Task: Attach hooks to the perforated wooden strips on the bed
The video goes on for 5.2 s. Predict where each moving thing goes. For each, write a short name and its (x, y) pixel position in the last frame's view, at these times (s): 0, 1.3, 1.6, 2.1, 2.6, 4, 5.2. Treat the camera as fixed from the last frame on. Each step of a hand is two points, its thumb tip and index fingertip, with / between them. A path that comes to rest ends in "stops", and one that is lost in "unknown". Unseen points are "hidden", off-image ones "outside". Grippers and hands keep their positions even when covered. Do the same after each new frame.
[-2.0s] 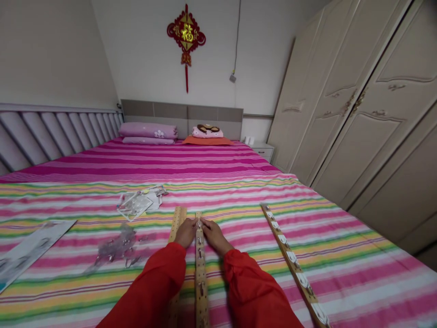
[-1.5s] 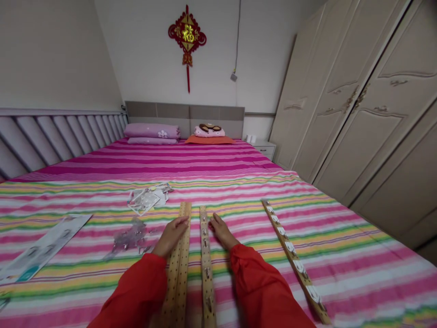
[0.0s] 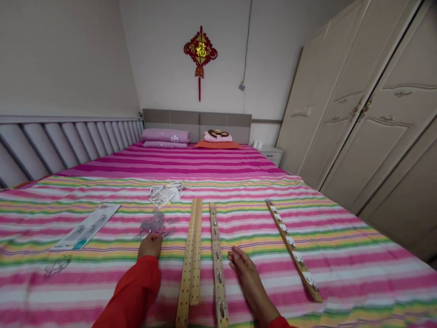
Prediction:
clear adhesive hook: hidden (205, 251) (208, 248) (213, 234) (216, 220) (214, 197) (213, 203)
left hand: (161, 235)/(161, 240) (206, 254)/(201, 252) (209, 256)/(204, 244) (210, 231)/(208, 228) (211, 217)/(211, 216) (210, 201)/(210, 201) (211, 205)/(214, 204)
right hand: (235, 253)/(233, 247) (208, 261)/(214, 250) (213, 254)/(216, 253) (216, 237)/(220, 235) (220, 226)/(219, 213) (215, 198)/(215, 200) (213, 205)/(211, 203)

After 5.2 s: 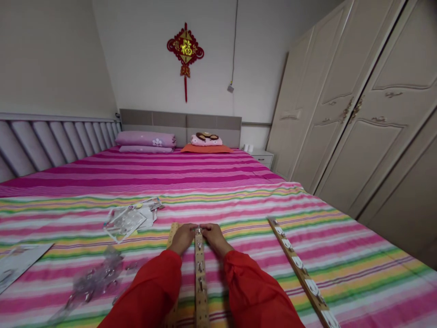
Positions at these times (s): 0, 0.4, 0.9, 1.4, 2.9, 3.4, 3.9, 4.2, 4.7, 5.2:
wooden strip with clear hooks: (200, 273) (200, 273) (200, 273) (200, 273) hidden (280, 288) (300, 297) (303, 298) (308, 311) (308, 311)
left hand: (196, 231)/(201, 228) (196, 233)/(201, 229) (193, 232)/(193, 220) (135, 326)/(141, 305) unknown
right hand: (199, 230)/(197, 227) (198, 232)/(198, 229) (205, 231)/(204, 224) (236, 306)/(234, 296) unknown

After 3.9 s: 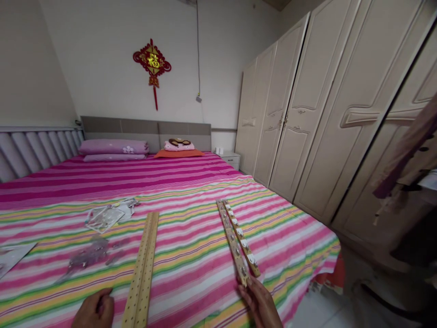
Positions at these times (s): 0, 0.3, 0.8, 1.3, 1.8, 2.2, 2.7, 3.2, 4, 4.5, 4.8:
shorter perforated wooden strip: (150, 261) (150, 261) (150, 261) (150, 261) (156, 266) (159, 265) (156, 268) stops
clear adhesive hook: hidden hidden hidden hidden hidden hidden hidden hidden (99, 264) (115, 263) (146, 299)
left hand: (109, 296)/(109, 293) (107, 296)/(109, 292) (106, 299)/(110, 293) (109, 298)/(110, 294) (110, 296)/(110, 302) (110, 296)/(110, 303) (113, 294)/(112, 298) (112, 297)/(111, 300) (109, 264)/(107, 268) (106, 268)/(106, 264) (135, 298)/(136, 292)
right hand: (249, 280)/(246, 276) (253, 281)/(248, 277) (245, 302)/(243, 295) (152, 320)/(156, 327) (145, 317)/outside (161, 307)/(159, 324) (169, 293)/(161, 323) (171, 297)/(159, 317) unknown

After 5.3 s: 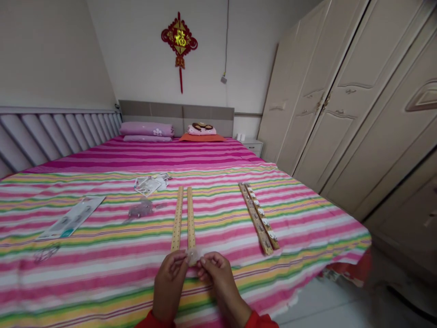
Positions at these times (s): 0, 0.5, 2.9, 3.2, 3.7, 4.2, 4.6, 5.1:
left hand: (189, 259)/(185, 256) (188, 260)/(187, 256) (180, 251)/(187, 241) (180, 241)/(175, 233) (187, 241)/(177, 230) (185, 243)/(176, 228) (186, 242)/(176, 229) (182, 241)/(178, 232)
right hand: (203, 258)/(204, 261) (202, 243)/(204, 245) (195, 242)/(199, 246) (201, 241)/(202, 253) (195, 251)/(196, 263) (193, 257)/(193, 264) (197, 257)/(198, 265) (205, 252)/(203, 267)

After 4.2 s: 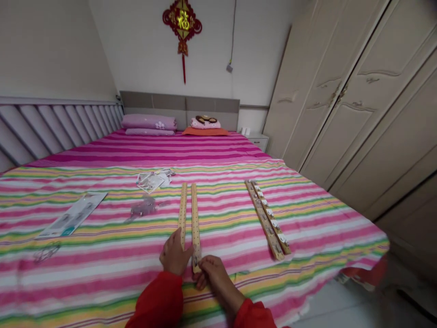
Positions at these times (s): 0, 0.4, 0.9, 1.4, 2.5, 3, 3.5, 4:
clear adhesive hook: hidden hidden hidden hidden (200, 221) (208, 231) (204, 232) (203, 238)
left hand: (189, 244)/(179, 228) (190, 243)/(179, 229) (185, 243)/(181, 232) (159, 202)/(159, 201) (192, 220)/(193, 218) (204, 235)/(204, 234) (202, 232)/(201, 229) (200, 236)/(201, 233)
right hand: (197, 261)/(197, 268) (202, 261)/(202, 269) (211, 257)/(208, 272) (218, 258)/(211, 267) (220, 235)/(218, 240) (215, 228)/(214, 234) (208, 230)/(210, 233) (206, 230)/(209, 232)

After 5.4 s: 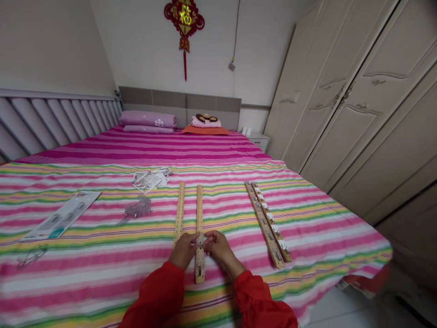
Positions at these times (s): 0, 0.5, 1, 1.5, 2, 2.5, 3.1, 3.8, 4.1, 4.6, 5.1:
clear adhesive hook: hidden hidden hidden hidden (141, 208) (140, 209) (176, 213) (200, 241) (199, 239) (201, 235) (204, 232)
left hand: (197, 244)/(201, 234) (198, 246)/(202, 234) (174, 226)/(174, 221) (141, 210)/(141, 207) (140, 208)/(141, 208) (137, 212)/(138, 206) (172, 218)/(172, 210) (194, 248)/(198, 246) (195, 248)/(201, 248) (198, 238)/(194, 231) (201, 229)/(198, 228)
right hand: (204, 246)/(207, 236) (205, 248)/(207, 236) (208, 242)/(208, 234) (210, 243)/(208, 234) (209, 243)/(208, 234) (209, 242)/(208, 234) (207, 239)/(207, 233) (205, 230)/(202, 237) (201, 241)/(200, 234) (205, 233)/(205, 224) (211, 224)/(210, 226)

